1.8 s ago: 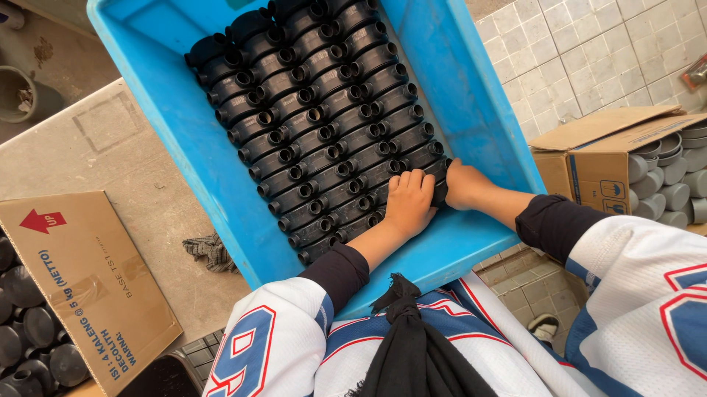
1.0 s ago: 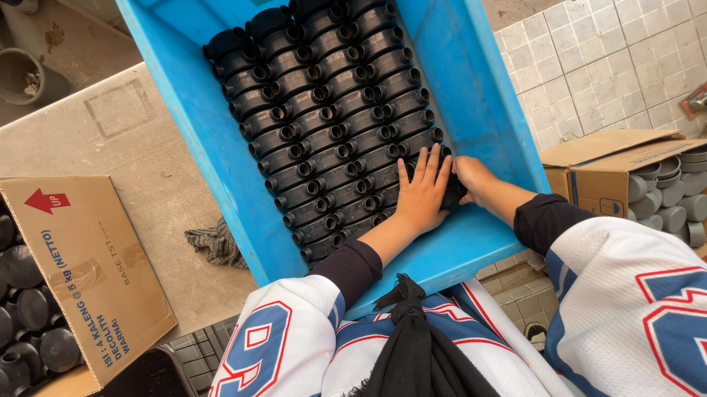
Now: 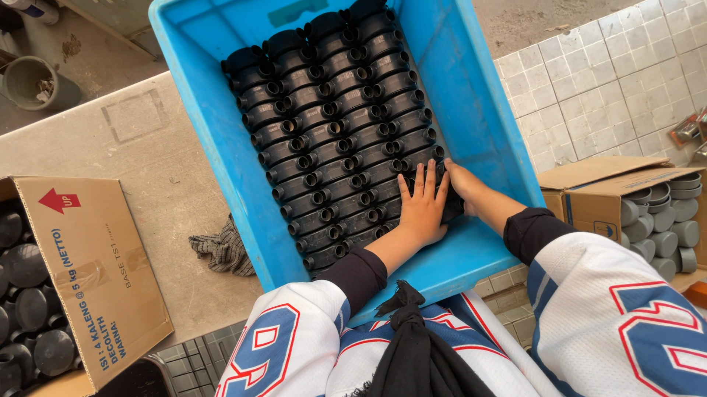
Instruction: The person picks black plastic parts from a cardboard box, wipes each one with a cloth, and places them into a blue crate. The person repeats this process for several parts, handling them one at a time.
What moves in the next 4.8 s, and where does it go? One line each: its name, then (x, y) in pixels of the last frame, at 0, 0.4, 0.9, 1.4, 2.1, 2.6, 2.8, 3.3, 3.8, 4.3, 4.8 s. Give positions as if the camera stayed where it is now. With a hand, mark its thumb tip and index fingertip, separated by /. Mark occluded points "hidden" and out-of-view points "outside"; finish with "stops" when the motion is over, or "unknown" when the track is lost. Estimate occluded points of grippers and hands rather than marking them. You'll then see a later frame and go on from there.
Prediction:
gray checked cloth: (223, 249) (223, 249) (223, 249) (223, 249) (223, 249) (223, 249) (223, 249) (230, 241) (147, 311) (114, 314) (103, 305)
round black plastic part: hidden hidden outside outside outside outside (36, 243) (184, 285) (191, 293) (185, 292) (180, 291)
left hand: (447, 232)/(450, 175) (451, 238)/(448, 171) (342, 221)/(309, 155) outside outside outside outside (111, 304)/(149, 283) (119, 298)/(162, 273) (102, 292)/(143, 272) (101, 293)/(153, 268)
right hand: (442, 161)/(454, 177) (447, 155)/(456, 168) (340, 159)/(330, 155) outside outside outside (15, 269)/(15, 255) (184, 287)/(189, 261) (102, 348)/(77, 331) (97, 396)/(82, 367) (70, 356)/(48, 341)

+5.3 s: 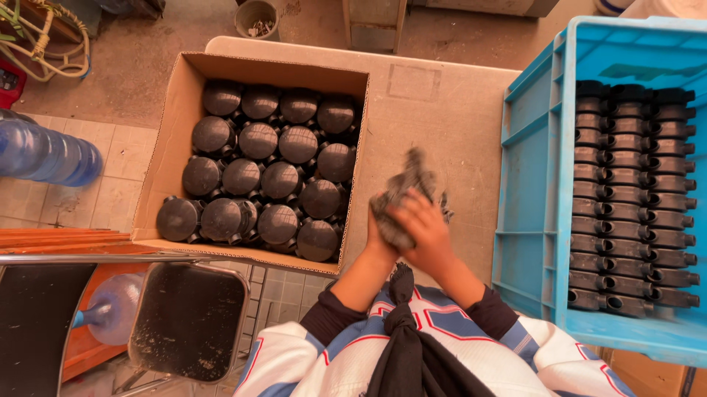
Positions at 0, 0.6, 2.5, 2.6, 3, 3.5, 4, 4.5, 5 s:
gray checked cloth: (407, 201) (413, 214) (411, 218) (440, 206) (431, 231) (429, 219) (469, 211) (441, 219) (433, 217)
round black plastic part: (393, 227) hidden hidden (424, 233) (418, 223) (419, 211) (431, 238) (410, 223) (407, 209)
left hand: (380, 190)/(414, 181) (421, 249)/(419, 195) (397, 205)/(396, 193) (414, 213)/(434, 204) (443, 253)/(425, 192) (447, 276)/(420, 192) (445, 276)/(432, 219) (431, 230)/(421, 213) (396, 210)/(409, 199)
right hand: (389, 234)/(389, 214) (422, 232)/(415, 206) (418, 216)/(413, 200) (445, 192)/(439, 184) (417, 245)/(431, 194) (418, 231)/(435, 192) (464, 201)/(449, 179) (435, 214)/(447, 201) (427, 221)/(441, 201)

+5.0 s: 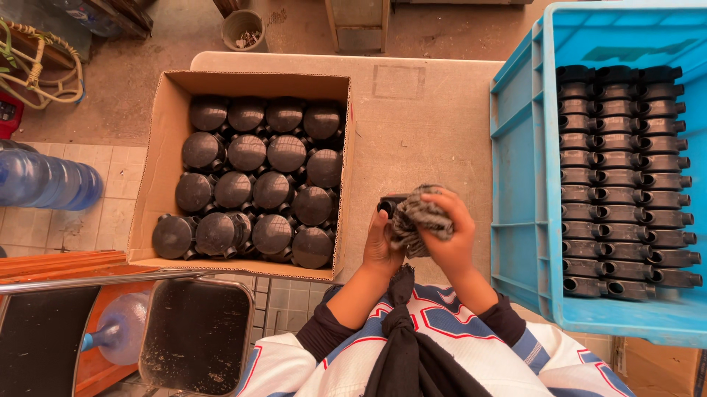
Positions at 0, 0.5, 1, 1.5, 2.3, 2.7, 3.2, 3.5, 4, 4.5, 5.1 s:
gray checked cloth: (420, 218) (435, 224) (427, 214) (416, 228) (429, 225) (416, 218) (442, 216) (440, 224) (439, 233) (423, 231) (417, 234)
round black plastic part: (394, 213) (406, 226) (403, 232) (396, 217) (405, 229) (405, 232) (404, 235) (402, 225) (393, 232) (383, 240) (384, 220)
left hand: (385, 214)/(398, 201) (390, 223)/(419, 199) (381, 221)/(407, 204) (391, 202)/(407, 202) (407, 209)/(419, 213) (403, 197)/(427, 202) (393, 251)/(412, 215) (379, 225)/(399, 206) (367, 217)/(385, 212) (366, 216)/(390, 223) (364, 216)/(391, 219)
right hand: (416, 222)/(427, 202) (431, 217)/(435, 200) (419, 203)/(426, 186) (398, 250)/(407, 213) (427, 235)/(422, 209) (413, 242)/(424, 203) (439, 214)/(445, 205) (430, 226)/(438, 202) (425, 225)/(428, 221) (393, 229)/(401, 218) (386, 257)/(408, 232)

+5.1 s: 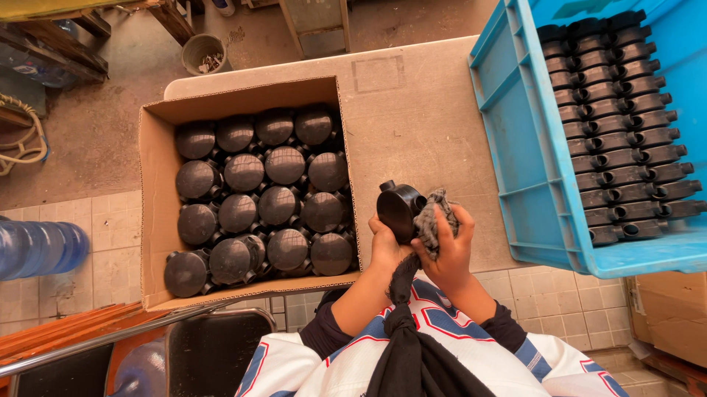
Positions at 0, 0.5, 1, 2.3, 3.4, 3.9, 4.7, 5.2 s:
round black plastic part: (400, 212) (413, 204) (427, 199) (651, 231) outside outside (704, 219) (689, 219)
left hand: (379, 211)/(405, 209) (394, 210)/(416, 202) (399, 209)/(408, 205) (627, 255)/(602, 229) outside (696, 235)/(679, 225) (686, 232)/(686, 212) (674, 225)/(706, 176)
right hand: (415, 246)/(432, 217) (447, 239)/(447, 221) (459, 225)/(456, 208) (654, 280)/(677, 264) outside outside/(705, 214) outside (706, 224)/outside

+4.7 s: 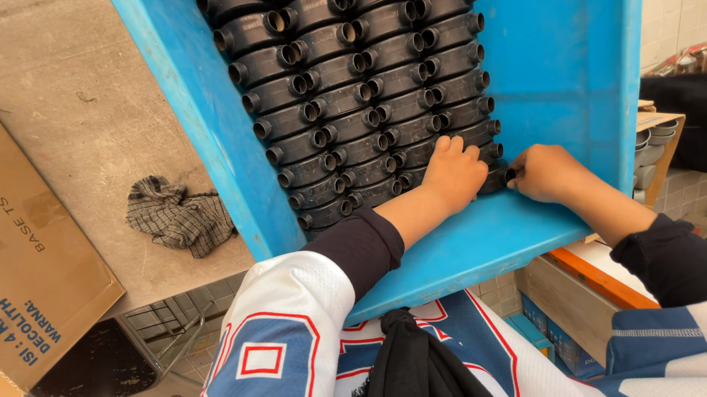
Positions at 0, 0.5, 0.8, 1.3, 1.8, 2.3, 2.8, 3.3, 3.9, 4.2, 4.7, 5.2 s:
round black plastic part: (495, 178) (484, 176) (481, 177) (477, 181) stops
left hand: (470, 202)/(472, 179) (457, 198)/(486, 143) (469, 200)/(491, 123) (471, 202)/(491, 125) (476, 187)/(486, 98) (472, 153)/(464, 51) (439, 64)/outside outside outside (387, 72)/outside (199, 39)/outside outside
right hand: (514, 186)/(518, 174) (495, 185)/(507, 175) (491, 185)/(502, 173) (491, 105)/(493, 132) (511, 56)/(498, 80) (506, 7)/(494, 31) outside outside outside outside outside outside

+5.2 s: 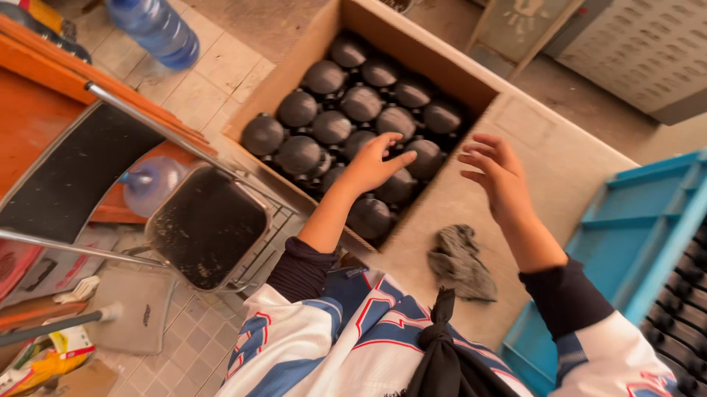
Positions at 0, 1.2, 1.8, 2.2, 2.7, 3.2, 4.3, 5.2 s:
gray checked cloth: (461, 262) (461, 262) (461, 262) (467, 250) (457, 226) (472, 234) (496, 246) (484, 228)
round black plastic part: (299, 156) (366, 163) (462, 245) (446, 247) (462, 239) (478, 230) (480, 251) (454, 253)
left hand: (417, 162)/(401, 144) (347, 152)/(333, 131) (450, 224)/(456, 227) (437, 230)/(445, 223) (456, 227)/(470, 228) (467, 230)/(481, 243) (488, 283)/(494, 239) (465, 281)/(476, 258)
right hand: (473, 160)/(477, 143) (391, 180)/(390, 176) (490, 241)/(486, 229) (458, 264)/(467, 241) (437, 252)/(448, 239) (439, 243)/(451, 233) (509, 236)/(505, 238) (471, 243)/(471, 244)

